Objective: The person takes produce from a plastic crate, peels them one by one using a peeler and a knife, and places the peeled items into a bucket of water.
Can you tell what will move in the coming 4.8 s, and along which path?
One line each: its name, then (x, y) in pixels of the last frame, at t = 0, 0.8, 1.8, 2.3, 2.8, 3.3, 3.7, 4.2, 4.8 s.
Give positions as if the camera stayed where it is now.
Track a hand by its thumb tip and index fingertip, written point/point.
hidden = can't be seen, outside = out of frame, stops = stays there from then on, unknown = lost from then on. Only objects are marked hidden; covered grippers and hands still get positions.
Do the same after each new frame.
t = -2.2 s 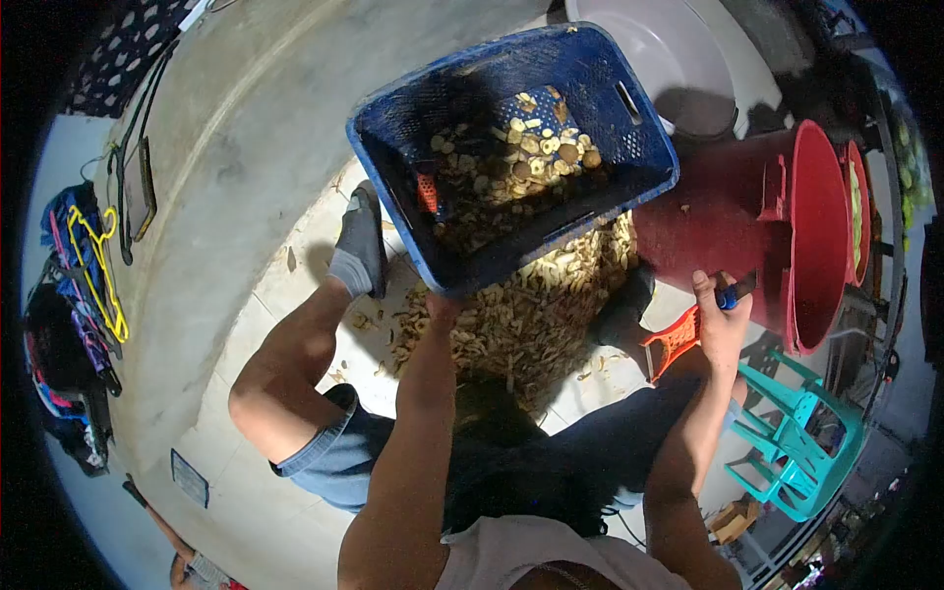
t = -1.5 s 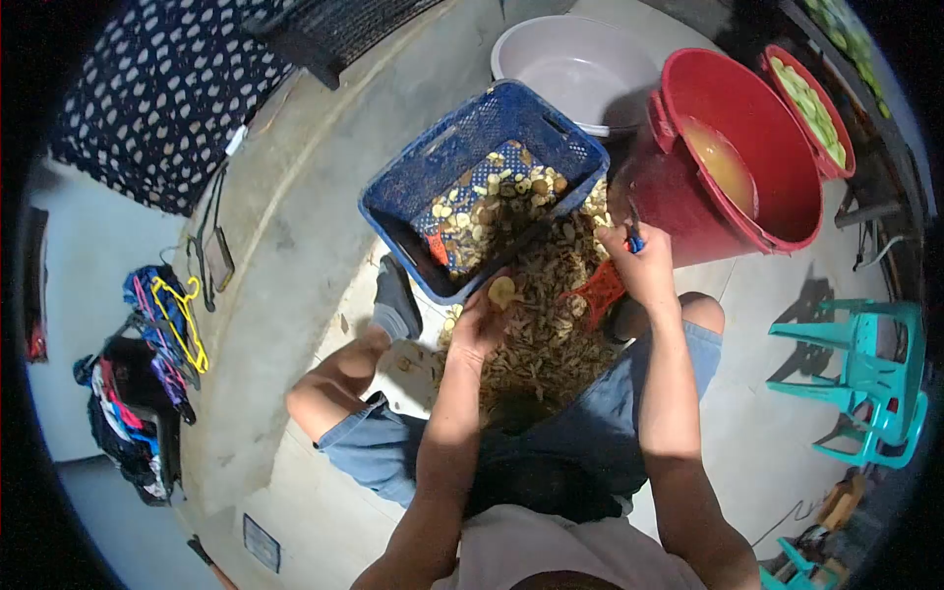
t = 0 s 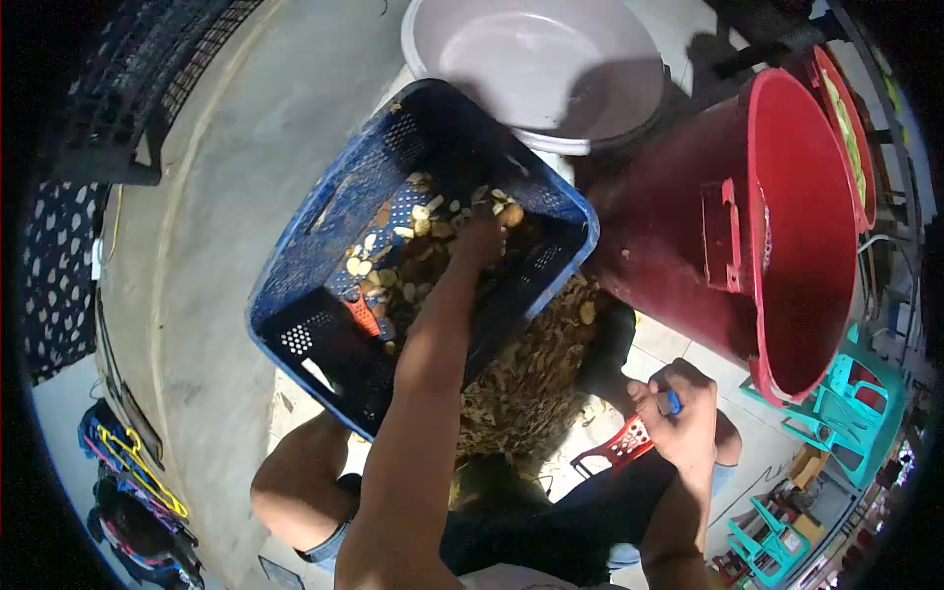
orange Y-shaped peeler: (619, 445) (609, 475) (544, 510) (541, 508) (539, 513) (541, 510) (539, 515) (536, 511) (546, 513)
blue-handled knife: (668, 401) (649, 425) (605, 494) (600, 493) (585, 496) (588, 491) (599, 498) (594, 494) (614, 497)
potato: hidden hidden (476, 589) (488, 583) (499, 584) (494, 580) (481, 589) stops
left hand: (499, 241)/(501, 218) (460, 276)/(459, 267) outside/(483, 580) outside/(489, 572) outside/(495, 579) (499, 586)/(490, 573) outside/(484, 581) outside/(489, 582) outside/(478, 582)
right hand: (637, 391)/(661, 399) (618, 422)/(646, 429) (559, 506)/(570, 490) (559, 500)/(574, 487) (555, 505)/(574, 491) (559, 500)/(576, 487) (552, 503)/(568, 494) (548, 499)/(566, 491) (562, 505)/(578, 493)

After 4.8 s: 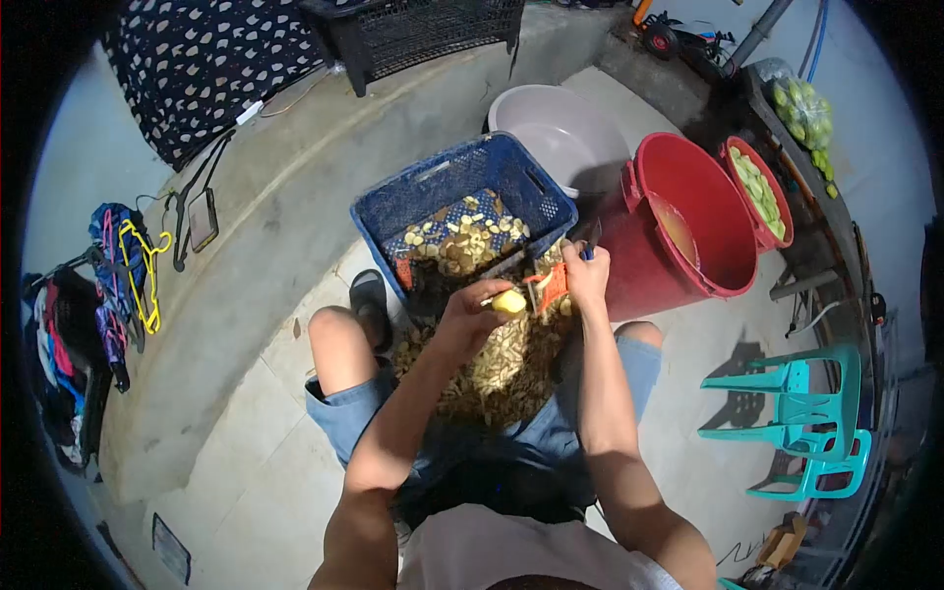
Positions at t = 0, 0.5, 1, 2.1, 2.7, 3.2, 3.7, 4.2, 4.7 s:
blue-handled knife: (590, 246) (588, 246) (583, 247) (580, 247) (592, 251) (590, 251) (576, 255) (569, 255) (576, 252)
potato: (507, 302) (510, 302) (513, 305) (510, 301) (507, 296) (493, 286) (498, 303) (511, 311) (494, 292)
left hand: (507, 316)/(509, 289) (510, 318)/(513, 292) (517, 326)/(519, 294) (515, 322)/(513, 290) (504, 308)/(509, 286) (488, 290)/(493, 272) (506, 317)/(503, 288) (513, 328)/(513, 301) (499, 303)/(495, 278)

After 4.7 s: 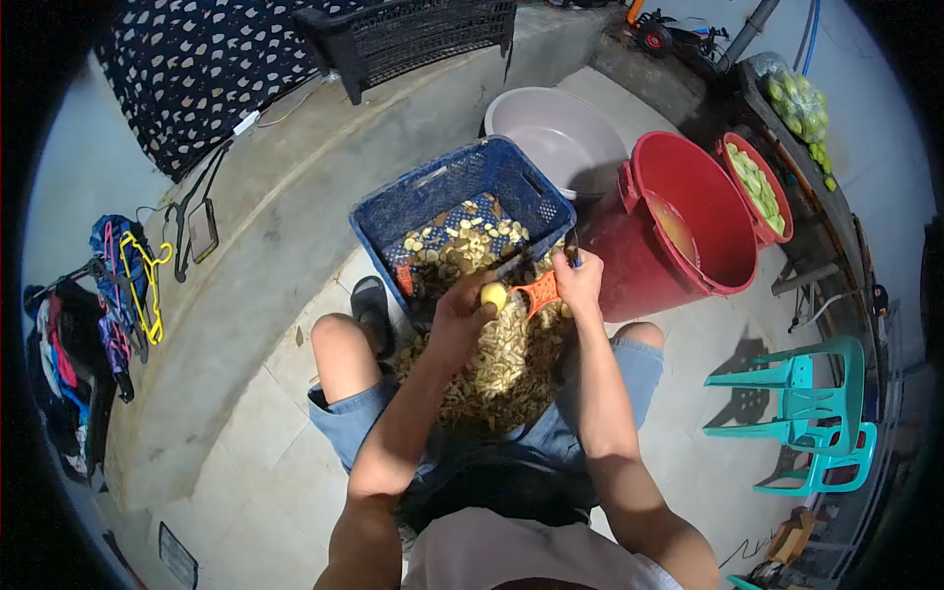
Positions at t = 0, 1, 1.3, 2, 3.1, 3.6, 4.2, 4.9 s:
orange Y-shaped peeler: (540, 292) (549, 276) (599, 245) (575, 222) (587, 257) (576, 236) (557, 258) (543, 303)
blue-handled knife: (574, 254) (582, 241) (643, 204) (602, 197) (612, 232) (592, 223) (567, 224) (576, 255)
potato: (493, 296) (498, 303) (442, 247) hidden hidden hidden hidden hidden
potato: hidden hidden hidden (508, 252) hidden hidden (481, 193) (498, 280)
small potato: hidden hidden hidden hidden hidden hidden (471, 215) (485, 316)
left hand: (497, 307)/(493, 283) (498, 318)/(496, 295) (439, 250)/(446, 240) (477, 261)/(474, 253) (487, 272)/(489, 265) (517, 247)/(509, 243) (481, 194)/(482, 188) (503, 299)/(505, 262)
right hand: (558, 249)/(568, 268) (570, 237)/(575, 246) (614, 199)/(620, 218) (591, 197)/(597, 197) (597, 226)/(612, 236) (580, 217)/(591, 222) (557, 219)/(566, 227) (549, 253)/(567, 276)

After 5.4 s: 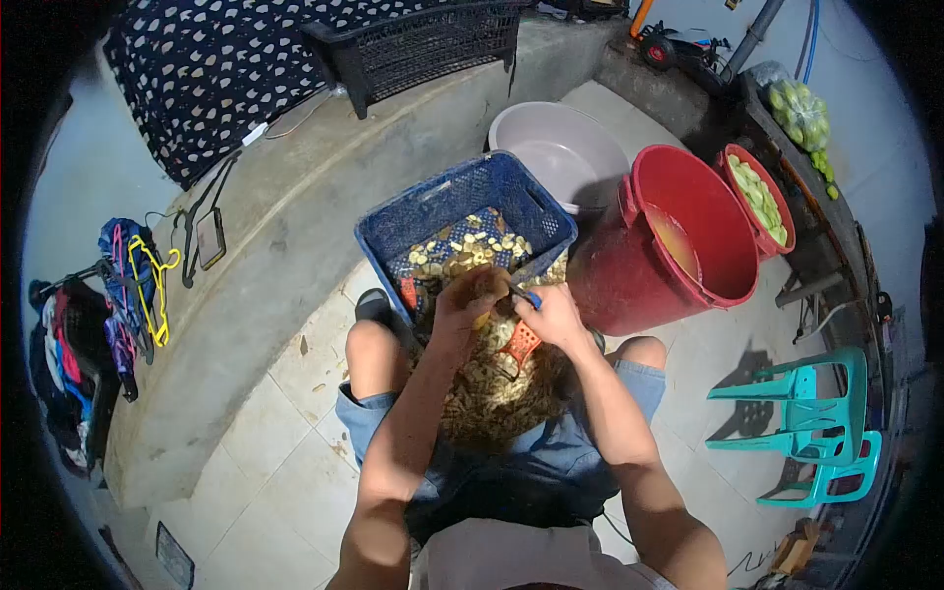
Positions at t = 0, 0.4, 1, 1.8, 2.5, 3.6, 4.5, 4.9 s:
orange Y-shaped peeler: (519, 345) (520, 334) (515, 342) (511, 343) (529, 320) (515, 346) (507, 343) (502, 343)
blue-handled knife: (525, 295) (528, 290) (515, 297) (518, 293) (550, 276) (521, 302) (506, 307) (504, 302)
left hand: (490, 293)/(488, 269) (505, 301)/(493, 273) (477, 285)/(476, 270) (492, 290)/(485, 273) (479, 286)/(488, 265) (504, 299)/(496, 281) (460, 279)/(479, 280) (470, 276)/(492, 289)
right hand: (521, 302)/(532, 306) (521, 295)/(531, 296) (516, 304)/(526, 306) (516, 300)/(529, 304) (536, 281)/(546, 289) (516, 308)/(528, 307) (512, 309)/(520, 305) (509, 307)/(517, 302)

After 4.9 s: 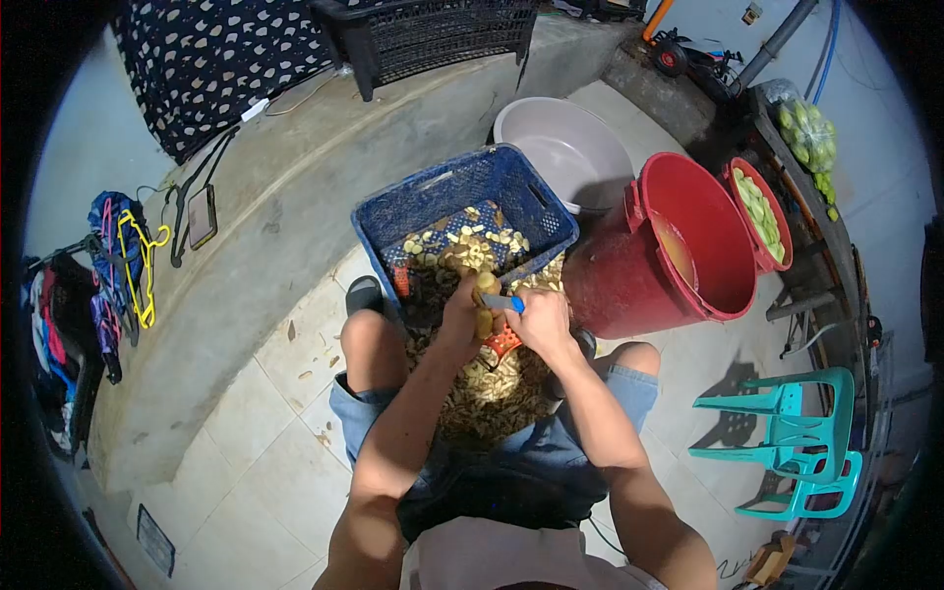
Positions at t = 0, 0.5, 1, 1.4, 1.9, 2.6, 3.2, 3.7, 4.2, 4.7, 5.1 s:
orange Y-shaped peeler: (501, 344) (512, 341) (522, 335) (534, 324) (548, 301) (552, 309) (553, 307) (555, 303) (555, 308) (560, 302) (556, 289)
blue-handled knife: (506, 302) (523, 291) (539, 288) (566, 281) (590, 264) (591, 266) (595, 265) (602, 260) (597, 265) (608, 258) (602, 257)
potato: (485, 286) (488, 292) (496, 287) (491, 286) (521, 309) (527, 323) (527, 312) (524, 307) stops
left hand: (474, 273)/(495, 289) (474, 274)/(494, 295) (482, 270)/(493, 270) (476, 272)/(490, 271) (523, 321)/(528, 295) (534, 336)/(537, 312) (527, 329)/(529, 299) (528, 325)/(528, 295) (527, 325)/(528, 293) (521, 320)/(523, 293) (518, 315)/(517, 296)
right hand: (510, 307)/(519, 303) (516, 301)/(528, 304) (530, 297)/(542, 303) (548, 275)/(558, 289) (568, 253)/(574, 279) (570, 256)/(578, 275) stops

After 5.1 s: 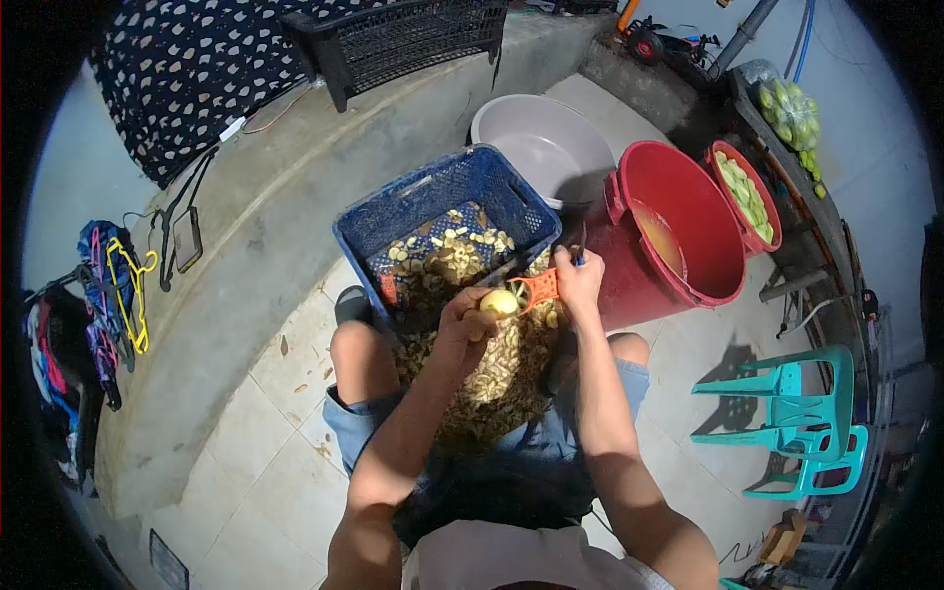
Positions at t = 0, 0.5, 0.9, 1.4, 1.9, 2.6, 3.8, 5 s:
orange Y-shaped peeler: (537, 288) (532, 302) (545, 290) (539, 289) (538, 295) (536, 297) (542, 305) (502, 340)
blue-handled knife: (581, 252) (572, 259) (582, 251) (584, 252) (577, 252) (585, 259) (577, 257) (511, 297)
potato: (499, 304) (502, 304) (507, 314) (509, 308) (504, 308) (499, 304) (509, 323) (471, 288)
small potato: hidden hidden (482, 323) (481, 321) (476, 321) (478, 331) (482, 320) (451, 307)
left hand: (498, 317)/(496, 298) (497, 316)/(490, 304) (512, 333)/(510, 309) (511, 329)/(508, 295) (508, 326)/(500, 295) (493, 313)/(495, 298) (518, 342)/(508, 308) (474, 298)/(468, 270)
right hand: (556, 250)/(561, 268) (547, 252)/(554, 272) (559, 250)/(564, 270) (560, 252)/(565, 268) (554, 248)/(561, 266) (559, 248)/(562, 266) (557, 252)/(561, 263) (505, 304)/(517, 300)

